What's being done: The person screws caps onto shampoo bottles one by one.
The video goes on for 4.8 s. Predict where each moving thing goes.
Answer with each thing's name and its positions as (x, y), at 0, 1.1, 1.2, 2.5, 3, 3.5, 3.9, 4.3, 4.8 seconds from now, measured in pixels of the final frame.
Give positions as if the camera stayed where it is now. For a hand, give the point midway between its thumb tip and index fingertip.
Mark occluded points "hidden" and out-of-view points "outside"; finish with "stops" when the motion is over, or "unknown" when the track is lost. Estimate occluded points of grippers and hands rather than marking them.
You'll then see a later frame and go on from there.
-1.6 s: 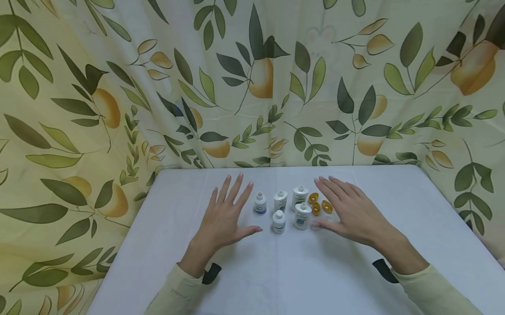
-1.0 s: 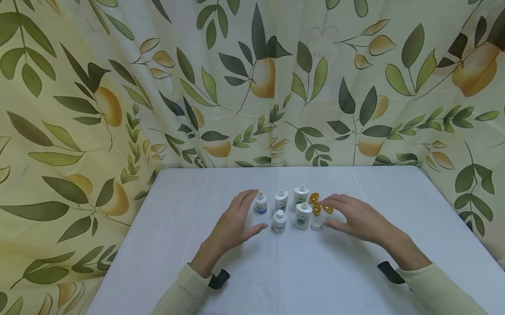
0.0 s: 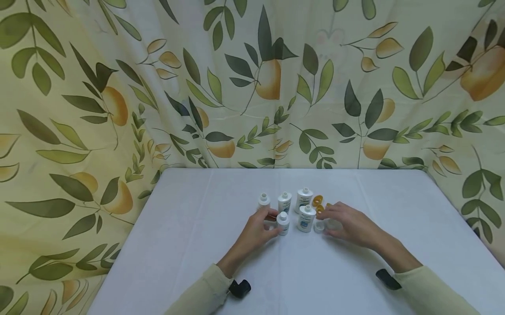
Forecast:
small round white bottle: (282, 224) (283, 223) (283, 223) (266, 194) (261, 190) (256, 188) (255, 191) (257, 195) (262, 198)
white screw cap: (320, 227) (319, 228) (320, 227) (325, 219) (323, 208) (318, 195) (311, 189) (307, 185) (297, 185)
left hand: (290, 222) (292, 223) (293, 223) (277, 196) (272, 191) (267, 192) (266, 194) (267, 197) (272, 202)
right hand: (330, 226) (327, 229) (328, 228) (331, 219) (328, 208) (323, 196) (318, 190) (314, 186) (306, 186)

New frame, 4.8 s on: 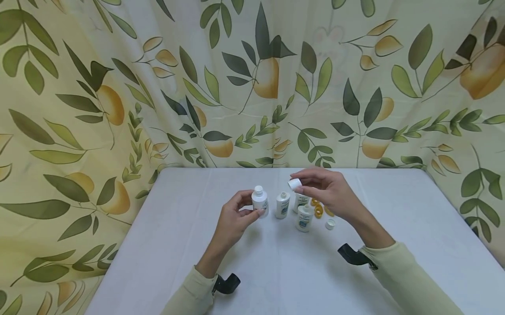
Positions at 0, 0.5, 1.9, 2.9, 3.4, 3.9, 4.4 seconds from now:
small round white bottle: (260, 199) (265, 200) (273, 201) stops
white screw cap: (295, 185) (289, 182) (274, 188) stops
left hand: (270, 202) (275, 203) (281, 204) stops
right hand: (304, 186) (298, 182) (282, 189) (283, 190) (284, 193) stops

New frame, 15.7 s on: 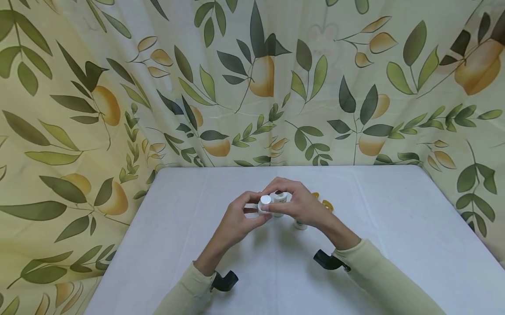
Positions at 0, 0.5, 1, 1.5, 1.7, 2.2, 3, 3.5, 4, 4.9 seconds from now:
small round white bottle: (265, 210) (260, 213) (257, 216) (252, 218) (249, 219) (243, 223) (233, 232) (228, 233) (224, 235) (223, 235)
white screw cap: (265, 200) (261, 204) (256, 208) (252, 209) (249, 210) (243, 215) (232, 223) (227, 224) (222, 224) (220, 226)
left hand: (278, 207) (273, 211) (269, 213) (263, 215) (261, 217) (254, 220) (244, 228) (239, 229) (235, 230) (238, 224)
right hand: (270, 203) (265, 207) (264, 210) (259, 212) (255, 212) (250, 216) (239, 223) (234, 224) (229, 225) (237, 222)

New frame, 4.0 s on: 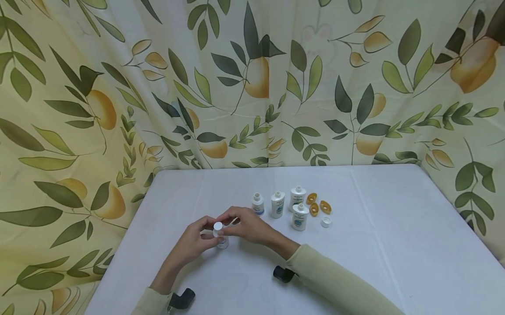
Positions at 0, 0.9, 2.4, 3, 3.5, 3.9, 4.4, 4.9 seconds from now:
left hand: (232, 232) (235, 226) (273, 210) (292, 214) (302, 213) (308, 213) stops
right hand: (226, 227) (234, 224) (286, 209) (306, 207) (315, 206) (322, 211) (329, 215) (330, 218)

